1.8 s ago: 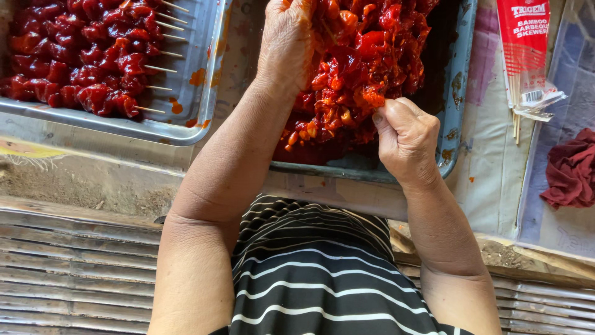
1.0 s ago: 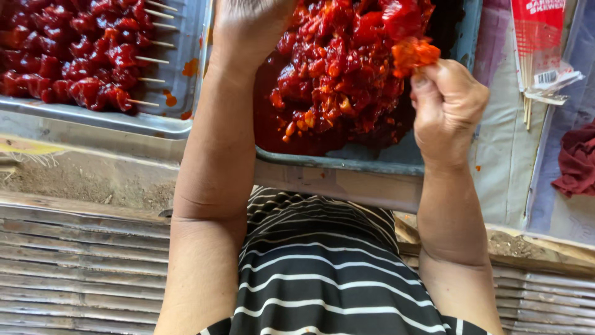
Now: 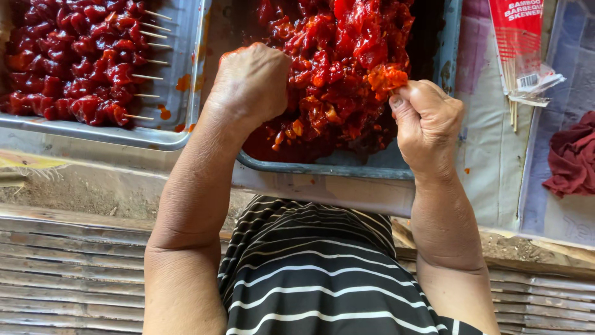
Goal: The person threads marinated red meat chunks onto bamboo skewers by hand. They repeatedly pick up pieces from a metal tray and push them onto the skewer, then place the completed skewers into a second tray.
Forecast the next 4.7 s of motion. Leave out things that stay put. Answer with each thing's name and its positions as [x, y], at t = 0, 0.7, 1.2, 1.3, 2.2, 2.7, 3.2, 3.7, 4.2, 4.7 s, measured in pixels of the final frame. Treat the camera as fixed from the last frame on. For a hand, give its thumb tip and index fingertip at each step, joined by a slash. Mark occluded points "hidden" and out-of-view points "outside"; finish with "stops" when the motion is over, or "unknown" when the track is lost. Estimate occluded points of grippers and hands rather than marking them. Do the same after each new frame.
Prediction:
bamboo skewer loaded with red meat and an orange end piece: [374, 45] [373, 49] [373, 50] [375, 50] [380, 47] [362, 45] [348, 58] [348, 58] [346, 61] [337, 52]
left hand: [270, 87]/[268, 88] [260, 68]/[262, 63] [260, 104]/[261, 104] [265, 103]/[267, 95] unknown
right hand: [394, 93]/[390, 88] [393, 94]/[389, 90] [394, 94]/[390, 93] [395, 94]/[390, 92] [401, 93]/[399, 92] [393, 99]/[392, 91] [383, 104]/[385, 101] [379, 104]/[380, 100] [374, 106]/[374, 102] [372, 100]/[372, 99]

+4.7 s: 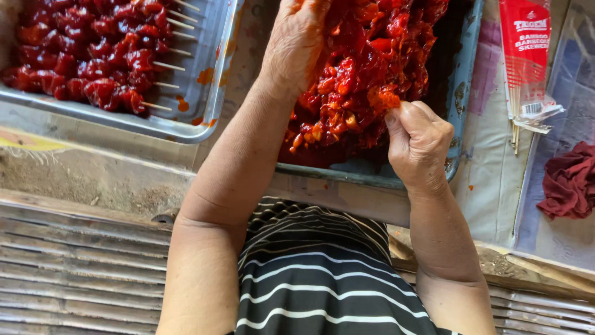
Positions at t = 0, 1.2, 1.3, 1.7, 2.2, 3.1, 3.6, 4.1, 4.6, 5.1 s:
bamboo skewer loaded with red meat and an orange end piece: [363, 63] [358, 73] [359, 74] [359, 71] [366, 66] [367, 63] [327, 44] outside [342, 71] [367, 82]
left hand: outside outside outside outside/[348, 1] outside [365, 37]/outside outside outside [320, 35]/[309, 15] [375, 91]/[376, 65]
right hand: [390, 113]/[391, 113] [387, 119]/[391, 120] [386, 120]/[390, 122] [384, 120]/[387, 121] [395, 114]/[396, 115] [389, 115]/[390, 112] [399, 116]/[397, 113] [402, 123]/[403, 119] [389, 125]/[395, 120] [390, 130]/[392, 127]

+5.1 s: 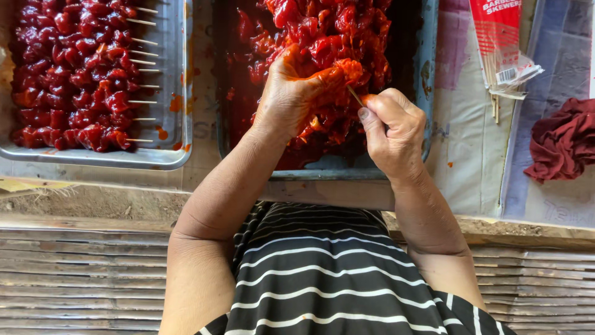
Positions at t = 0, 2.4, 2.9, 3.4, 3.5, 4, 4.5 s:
bamboo skewer loaded with red meat and an orange end piece: [330, 61] hidden outside [74, 9] [76, 15] [85, 39] [85, 39]
right hand: [365, 108]/[365, 105] [373, 99]/[375, 91] [477, 104]/[481, 85] [546, 132]/[551, 127] [531, 126]/[536, 122] [521, 112]/[517, 107] [525, 129]/[520, 120]

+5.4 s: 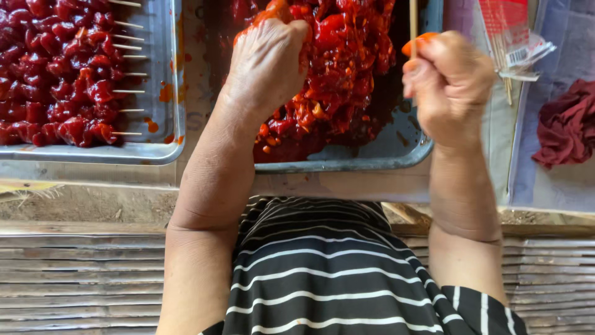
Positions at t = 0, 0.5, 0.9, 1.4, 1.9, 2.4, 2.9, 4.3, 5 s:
bamboo skewer with a few red meat chunks: [413, 28] [352, 21] [338, 34] [330, 43] [326, 36] [325, 43] [315, 38] [317, 43] [360, 26]
small red marinated meat chunk: hidden outside outside outside outside outside outside [294, 7] [373, 46]
left hand: [292, 55]/[291, 49] outside outside outside outside outside outside outside/[280, 4] [276, 23]/outside
right hand: [414, 56]/[410, 54] [372, 78]/[373, 70] [372, 90]/[369, 84] [372, 95]/[365, 86] [365, 91]/[356, 83] [363, 92]/[354, 84] [348, 83]/[342, 78] [349, 90]/[344, 86] [384, 66]/[376, 69]

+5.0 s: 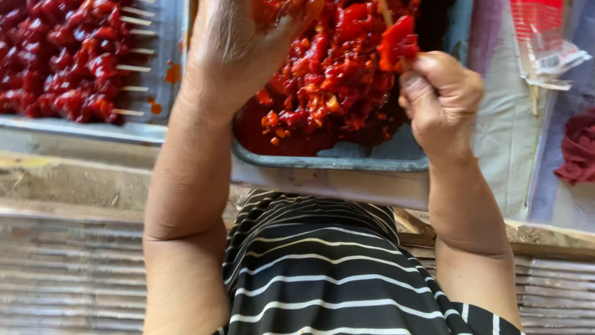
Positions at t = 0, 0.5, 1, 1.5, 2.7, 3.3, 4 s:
bamboo skewer with a few red meat chunks: [388, 22] [406, 26] [406, 28] [382, 18] [337, 32] [333, 27] [325, 35]
small red marinated meat chunk: [398, 44] [410, 39] [410, 41] [397, 49] [371, 72] [364, 68] [353, 77]
left hand: [307, 9]/outside [258, 97]/[268, 91] [282, 74]/[281, 69] unknown
right hand: [407, 66]/[399, 67] [424, 69]/[419, 73] [423, 74]/[417, 72] [410, 77]/[408, 76] [388, 94]/[384, 89] [380, 89]/[380, 93] [368, 96]/[365, 94]

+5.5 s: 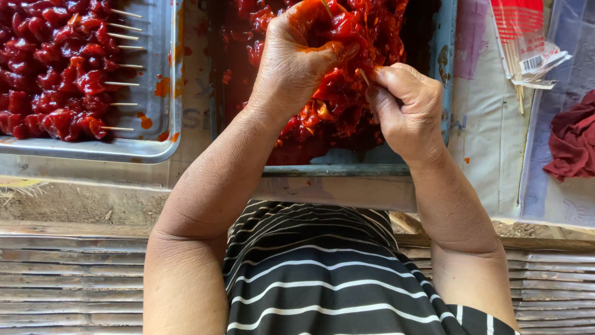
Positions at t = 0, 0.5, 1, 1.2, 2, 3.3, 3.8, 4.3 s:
bamboo skewer with a few red meat chunks: [346, 45] [351, 50] [351, 54] [355, 52] [427, 39] [338, 30] [326, 34] [314, 40]
small red marinated meat chunk: [361, 63] [371, 72] [370, 75] [371, 72] [430, 55] [376, 76] [368, 79] [348, 88]
red marinated meat chunk: [344, 28] [348, 40] [354, 44] [352, 40] [424, 31] [354, 49] [345, 55] [328, 60]
left hand: [357, 43]/[351, 24] [354, 65]/[358, 35] [349, 39]/[354, 29] [346, 36]/[348, 24] [315, 78]/[318, 72] unknown
right hand: [374, 84]/[367, 74] [377, 89]/[373, 91] [381, 92]/[381, 98] [390, 88]/[389, 94] [440, 79]/[437, 79] [391, 89]/[393, 96] [383, 93]/[385, 102] [358, 105]/[357, 105]

